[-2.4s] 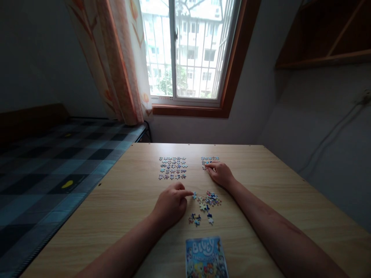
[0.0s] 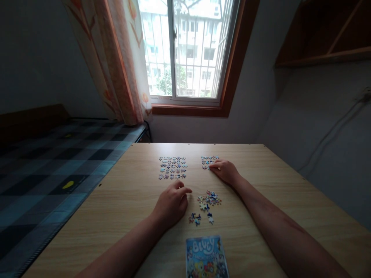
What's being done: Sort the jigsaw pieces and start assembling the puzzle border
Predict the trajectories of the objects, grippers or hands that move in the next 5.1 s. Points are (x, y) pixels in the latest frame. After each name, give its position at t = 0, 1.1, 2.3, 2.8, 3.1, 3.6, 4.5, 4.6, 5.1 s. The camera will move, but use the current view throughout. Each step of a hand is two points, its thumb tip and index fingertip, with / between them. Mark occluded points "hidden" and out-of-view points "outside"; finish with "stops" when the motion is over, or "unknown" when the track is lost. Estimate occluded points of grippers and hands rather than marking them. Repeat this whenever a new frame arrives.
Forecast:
pale multicolored jigsaw piece: (201, 199) (200, 189) (214, 170) (214, 167) stops
pastel jigsaw piece: hidden hidden hidden hidden hidden hidden (210, 178) (211, 180) (218, 173)
left hand: (184, 196)/(192, 194) (185, 199)/(191, 202) (185, 198)/(193, 201) (185, 198)/(193, 200) (186, 199)/(194, 201) (193, 205)/(204, 204) stops
right hand: (211, 168)/(209, 169) (202, 187)/(198, 187) (218, 172)/(214, 170) (217, 170)/(213, 168) (216, 170)/(213, 167) (208, 188)/(204, 181) (211, 178)/(212, 178) (211, 180)/(213, 180) (219, 173)/(217, 173)

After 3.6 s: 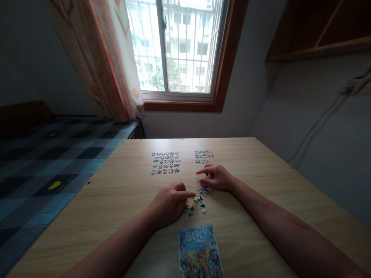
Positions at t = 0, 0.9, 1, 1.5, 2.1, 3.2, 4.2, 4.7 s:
pastel jigsaw piece: hidden (203, 172) (204, 173) (211, 167) (211, 161) hidden hidden (210, 161)
orange patterned jigsaw piece: hidden hidden hidden hidden hidden hidden (209, 174) (217, 164)
pale yellow jigsaw piece: (196, 198) (196, 198) (196, 198) (196, 198) (196, 198) (196, 198) (196, 198) (191, 191)
left hand: (185, 198)/(197, 197) (186, 199)/(198, 196) (186, 200)/(197, 196) (185, 199)/(197, 195) (179, 198)/(195, 187) (180, 198)/(193, 191) (188, 203)/(202, 203) (186, 196)/(194, 198)
right hand: (201, 181)/(197, 175) (204, 172)/(205, 172) (204, 174)/(206, 173) (212, 166)/(210, 167) (216, 164)/(211, 162) (211, 164)/(206, 163) (211, 174)/(209, 174) (219, 163)/(216, 164)

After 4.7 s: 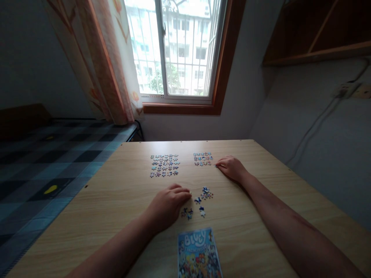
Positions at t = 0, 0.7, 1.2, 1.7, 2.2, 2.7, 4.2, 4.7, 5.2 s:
pale yellow jigsaw piece: (190, 194) (190, 191) (191, 190) (191, 190) (196, 178) (197, 169) stops
blue and white jigsaw piece: (205, 190) (205, 190) (205, 190) (205, 190) (205, 190) (205, 190) (205, 189) (206, 189) (205, 173)
dark blue jigsaw piece: (198, 201) (198, 201) (198, 201) (198, 201) (198, 201) (198, 201) (198, 201) (198, 199) (191, 195)
left hand: (185, 199)/(193, 201) (183, 198)/(192, 199) (183, 197)/(193, 194) (181, 197)/(191, 194) (181, 197)/(189, 195) (182, 197)/(190, 195) (186, 205)/(198, 205) (186, 204)/(199, 201) (185, 199)/(192, 199)
right hand: (218, 166)/(215, 167) (215, 164)/(212, 164) (215, 164)/(212, 164) (203, 172)/(202, 175) (200, 177)/(199, 181) (202, 170)/(199, 170) (204, 192)/(202, 189) (206, 196)/(205, 191) (205, 173)/(203, 172)

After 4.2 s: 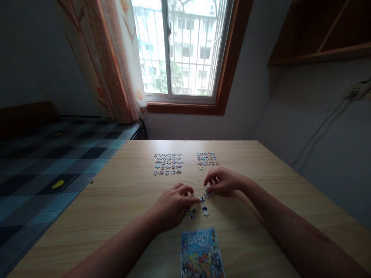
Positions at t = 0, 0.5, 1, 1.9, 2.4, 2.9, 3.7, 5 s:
blue and white jigsaw piece: (208, 189) (209, 189) (209, 173) (206, 169) stops
dark blue jigsaw piece: (202, 200) (202, 199) (194, 194) (195, 193) (195, 193) (195, 193) (212, 177) (211, 168)
left hand: (189, 204)/(202, 204) (189, 202)/(202, 200) (188, 197)/(195, 198) (189, 198)/(198, 197) (189, 197)/(197, 195) (187, 196)/(194, 198) (182, 194)/(190, 197) (184, 194)/(192, 196)
right hand: (208, 192)/(205, 188) (210, 196)/(209, 191) (209, 172)/(206, 172) (208, 170)/(206, 170) (210, 169)/(207, 168) (208, 171)/(205, 171) (215, 176)/(210, 178) (208, 179)/(206, 178)

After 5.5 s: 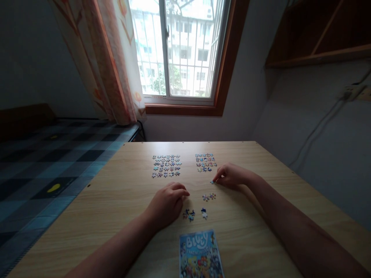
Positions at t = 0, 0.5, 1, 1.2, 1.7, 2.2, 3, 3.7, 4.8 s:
light blue jigsaw piece: (213, 181) (216, 172) (215, 170) stops
orange and blue jigsaw piece: (213, 196) (213, 196) (213, 196) (213, 196) (213, 196) (213, 196) (212, 196) (220, 180) (221, 166)
purple and orange jigsaw piece: (185, 215) (185, 215) (185, 215) (185, 215) (185, 215) (185, 215) (187, 204) (192, 193) (199, 180)
left hand: (183, 196)/(190, 199) (183, 196)/(190, 199) (183, 196)/(190, 199) (183, 197)/(190, 199) (183, 196)/(190, 199) (186, 202)/(190, 203) (184, 199)/(186, 201) (188, 199)/(194, 196) (199, 189)/(201, 188)
right hand: (218, 182)/(213, 183) (218, 172)/(217, 173) (216, 170)/(215, 172) (216, 170)/(214, 171) (217, 167)/(217, 169) (214, 183)/(216, 181) (214, 196)/(215, 197) (222, 180)/(219, 180) (222, 167)/(220, 168)

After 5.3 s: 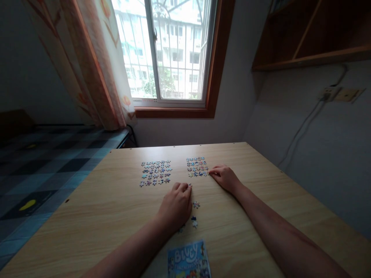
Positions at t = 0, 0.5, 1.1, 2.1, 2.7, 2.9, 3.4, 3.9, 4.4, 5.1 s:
lilac blue jigsaw piece: (196, 205) (196, 205) (196, 205) (196, 205) (199, 201) (200, 190) (198, 181) stops
right hand: (211, 173)/(208, 175) (212, 173)/(209, 173) (211, 169)/(209, 171) (197, 184)/(192, 183) (201, 203)/(197, 204) (201, 190)/(198, 192) (200, 182)/(198, 183) stops

